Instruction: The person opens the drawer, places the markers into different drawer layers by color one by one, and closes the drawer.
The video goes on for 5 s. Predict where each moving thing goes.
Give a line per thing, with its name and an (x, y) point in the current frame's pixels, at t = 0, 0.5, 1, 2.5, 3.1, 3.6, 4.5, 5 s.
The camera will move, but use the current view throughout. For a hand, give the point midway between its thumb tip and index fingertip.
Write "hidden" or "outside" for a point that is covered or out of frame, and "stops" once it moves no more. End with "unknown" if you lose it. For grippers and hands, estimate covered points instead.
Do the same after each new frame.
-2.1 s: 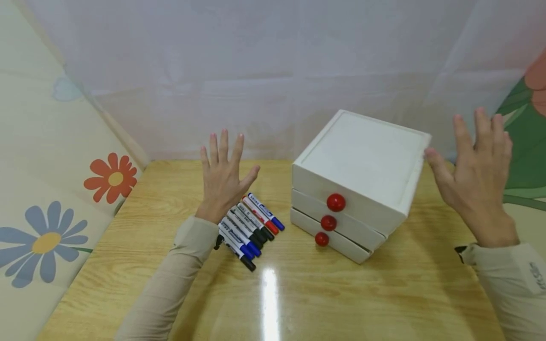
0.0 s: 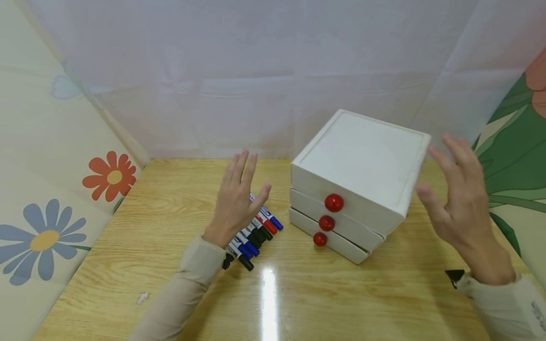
left hand: (265, 171) (271, 176) (278, 181) (299, 195) (309, 197) (318, 200) (329, 202) (334, 203)

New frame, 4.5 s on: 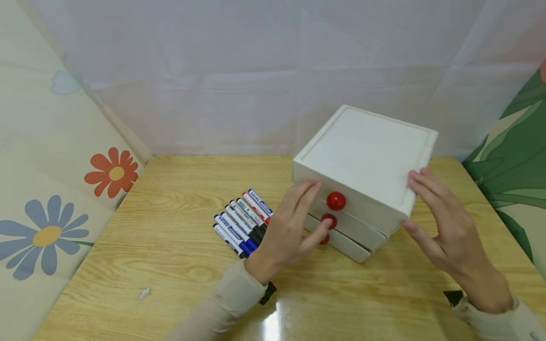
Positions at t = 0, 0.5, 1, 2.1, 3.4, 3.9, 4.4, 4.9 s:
white top drawer with red knob: (346, 197) (346, 197) (346, 197) (347, 197) (342, 205) (341, 209) (339, 211) (337, 215)
left hand: (331, 201) (336, 202) (341, 204) (346, 202) (336, 216) (332, 222) (329, 226) (325, 231)

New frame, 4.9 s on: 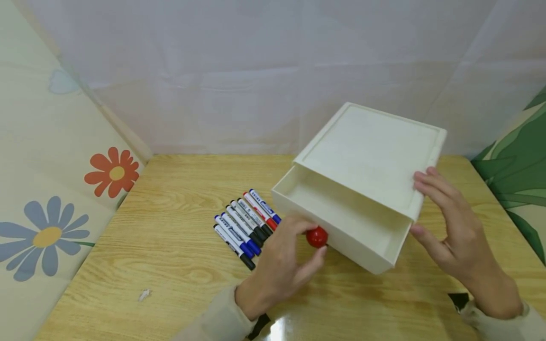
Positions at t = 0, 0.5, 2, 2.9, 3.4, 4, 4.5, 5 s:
left hand: (327, 236) (324, 241) (318, 250) (289, 246) (277, 241) (262, 236) (254, 235) (247, 232)

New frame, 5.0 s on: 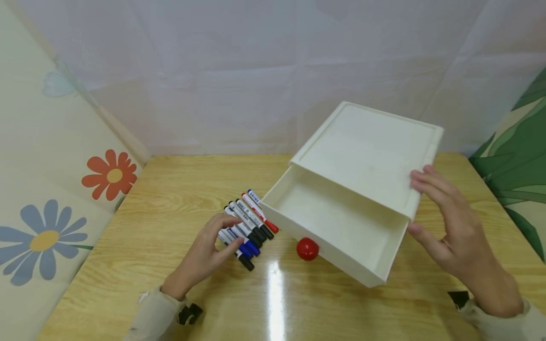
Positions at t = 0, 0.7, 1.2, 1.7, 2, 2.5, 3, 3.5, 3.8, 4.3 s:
left hand: (245, 233) (235, 232) (229, 235) (226, 239) (226, 243) (227, 247) (227, 247) (229, 247) (228, 244) (225, 239)

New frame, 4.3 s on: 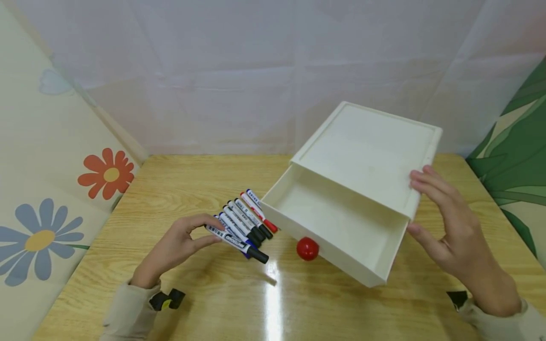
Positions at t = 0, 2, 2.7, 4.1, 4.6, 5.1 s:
black-capped whiteboard marker: (235, 242) (289, 219) (322, 220) (324, 221) (323, 224) hidden
left hand: (224, 239) (267, 208) (300, 208) (315, 208) stops

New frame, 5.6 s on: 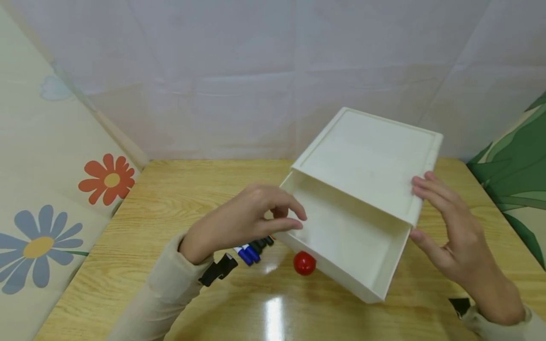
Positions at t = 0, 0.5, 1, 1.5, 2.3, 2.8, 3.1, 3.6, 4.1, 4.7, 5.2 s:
black-capped whiteboard marker: (255, 246) (255, 246) (255, 246) (255, 246) (255, 246) (255, 246) (255, 246) (255, 246) (255, 246) (238, 230) (240, 230)
left hand: (308, 225) (302, 223) (277, 205) (259, 204) (243, 205) (237, 208) (235, 210) (235, 212) (233, 216) (235, 219) (236, 221)

